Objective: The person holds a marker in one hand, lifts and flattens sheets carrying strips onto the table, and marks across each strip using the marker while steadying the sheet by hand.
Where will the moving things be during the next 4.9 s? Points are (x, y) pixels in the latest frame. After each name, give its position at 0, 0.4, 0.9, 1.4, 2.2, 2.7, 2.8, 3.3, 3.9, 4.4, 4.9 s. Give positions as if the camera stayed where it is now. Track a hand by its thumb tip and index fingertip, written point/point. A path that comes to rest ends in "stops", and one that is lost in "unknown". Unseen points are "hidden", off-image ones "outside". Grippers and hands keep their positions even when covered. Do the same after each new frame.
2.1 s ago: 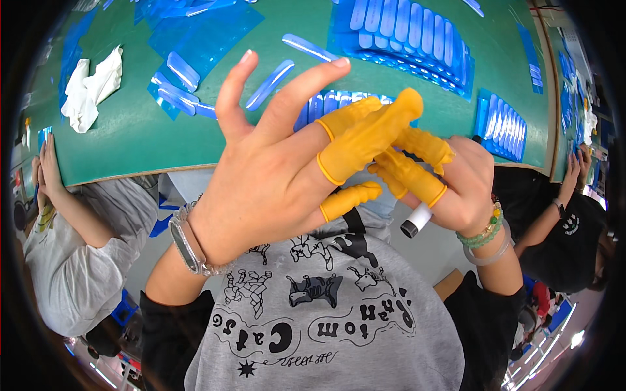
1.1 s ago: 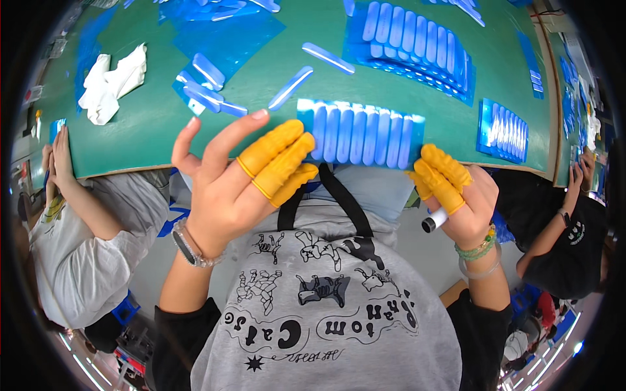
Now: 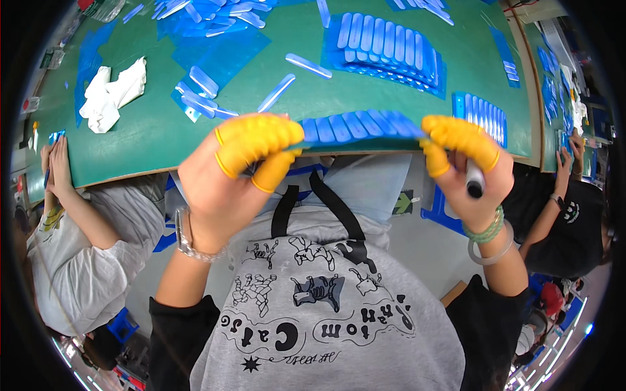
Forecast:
blue film sheet with a row of strips: (359, 126) (351, 100) (349, 114) (345, 110) (349, 116) (347, 115) (347, 116) (343, 118) (337, 126) stops
white marker with black ends: (474, 178) (478, 97) (451, 100) (436, 102) (440, 109) (429, 175) (424, 180) (478, 194) (460, 149) (411, 141) (408, 137)
left hand: (288, 145)/(287, 135) (294, 109)/(268, 58) (297, 108)/(277, 60) (293, 101)/(287, 52) (330, 183)/(316, 135) (348, 185)/(336, 135) (359, 185)/(342, 129) (349, 184)/(332, 125) (345, 216)/(338, 176) (326, 191)/(296, 143) (331, 195)/(302, 147)
right hand: (426, 153)/(436, 134) (421, 100)/(423, 86) (410, 107)/(409, 89) (406, 113)/(403, 93) (410, 114)/(406, 92) (403, 143)/(403, 112) (399, 150)/(402, 120) (428, 156)/(433, 133) (505, 168)/(467, 140) (367, 189)/(383, 160) (366, 185)/(381, 154)

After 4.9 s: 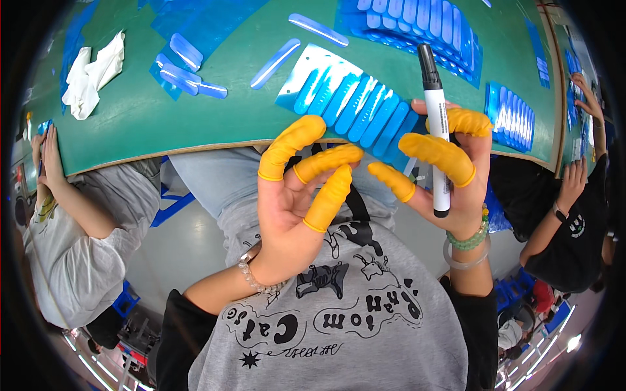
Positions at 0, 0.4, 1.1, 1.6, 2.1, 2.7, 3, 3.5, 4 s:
blue film sheet with a row of strips: (350, 105) (350, 105) (350, 101) (349, 99) (349, 92) (349, 80) (356, 78) (360, 78) (344, 76)
white marker with black ends: (436, 127) (433, 124) (395, 114) (374, 117) (374, 99) (374, 81) (388, 76) (402, 82) (517, 67)
left hand: (340, 185)/(309, 127) (350, 185)/(341, 141) (360, 182)/(337, 108) (362, 178)/(334, 107) (347, 169)/(331, 110) (346, 150)/(336, 102) (348, 146)/(342, 101) (343, 139)/(346, 100) (326, 133)/(330, 97)

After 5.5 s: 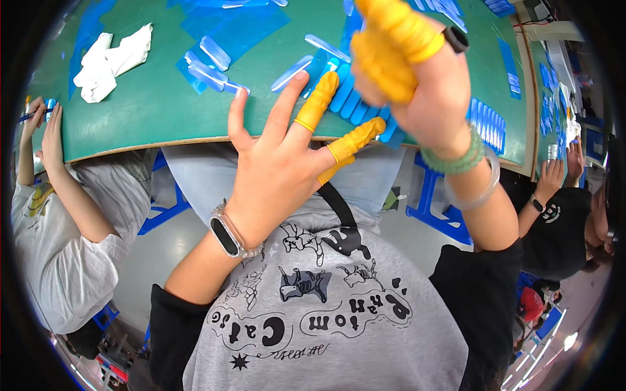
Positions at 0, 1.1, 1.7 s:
blue film sheet with a row of strips: (355, 101) (361, 101) (373, 98)
white marker with black ends: (452, 40) (435, 29) (471, 17)
left hand: (345, 157)/(359, 128) (343, 152)/(365, 132) (356, 157)/(385, 131)
right hand: (377, 49)/(359, 41) (380, 24)/(320, 12) outside/(431, 31)

